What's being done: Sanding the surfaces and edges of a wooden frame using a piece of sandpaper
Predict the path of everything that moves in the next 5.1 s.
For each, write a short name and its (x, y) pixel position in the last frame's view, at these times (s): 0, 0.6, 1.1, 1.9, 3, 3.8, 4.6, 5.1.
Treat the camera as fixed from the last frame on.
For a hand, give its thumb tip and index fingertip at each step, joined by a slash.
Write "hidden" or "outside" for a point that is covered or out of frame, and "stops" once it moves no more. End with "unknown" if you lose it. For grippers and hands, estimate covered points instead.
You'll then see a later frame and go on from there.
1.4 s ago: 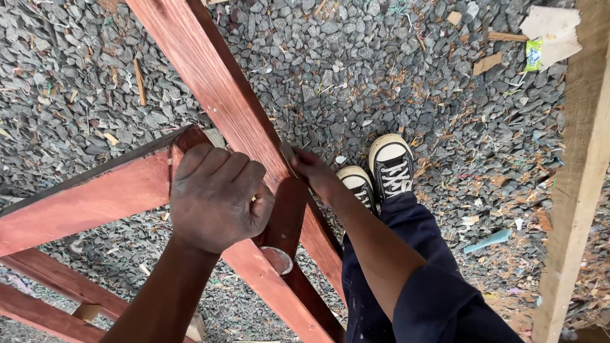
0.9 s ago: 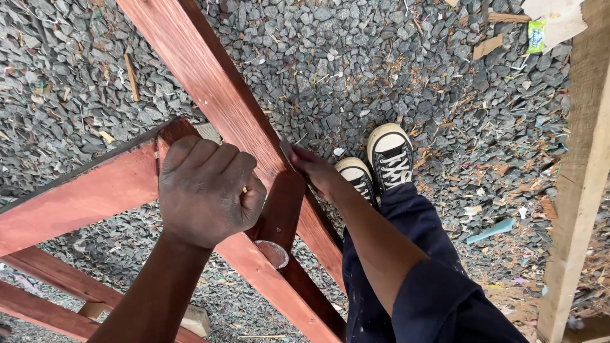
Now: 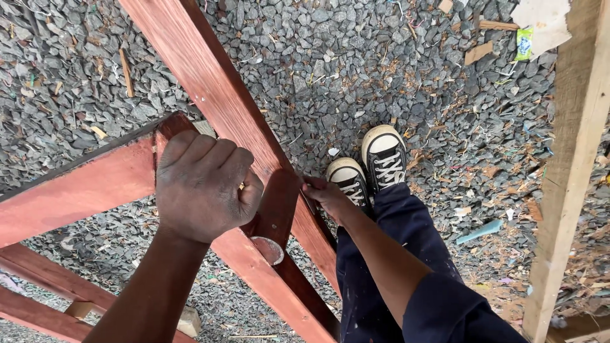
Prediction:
piece of sandpaper: (302, 182) (277, 142) (288, 155) (287, 162) hidden (289, 159) (287, 158) (280, 145)
right hand: (300, 185)/(298, 172) (282, 153)/(282, 139) (290, 162)/(289, 153) (295, 169)/(290, 163) (303, 190)/(299, 180) (294, 169)/(293, 162) (294, 171)/(292, 159) (285, 145)/(285, 141)

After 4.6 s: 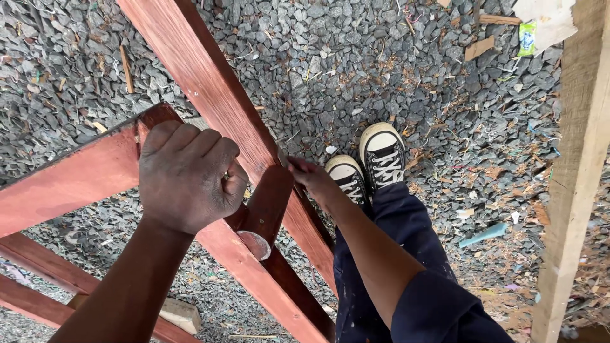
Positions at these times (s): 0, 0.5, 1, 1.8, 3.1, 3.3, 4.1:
piece of sandpaper: (282, 157) (275, 144) (269, 136) hidden (241, 109) (216, 62) (222, 75)
left hand: (221, 160)/(221, 168) (220, 158)/(223, 167) (223, 159)/(224, 168) (224, 161)/(220, 164) (220, 166)/(214, 158) (214, 159)/(212, 156) (220, 164)/(218, 155)
right hand: (288, 171)/(287, 159) (279, 144)/(281, 141) (268, 145)/(270, 126) (295, 182)/(293, 168) (233, 147)/(243, 109) (227, 97)/(227, 68) (232, 123)/(233, 91)

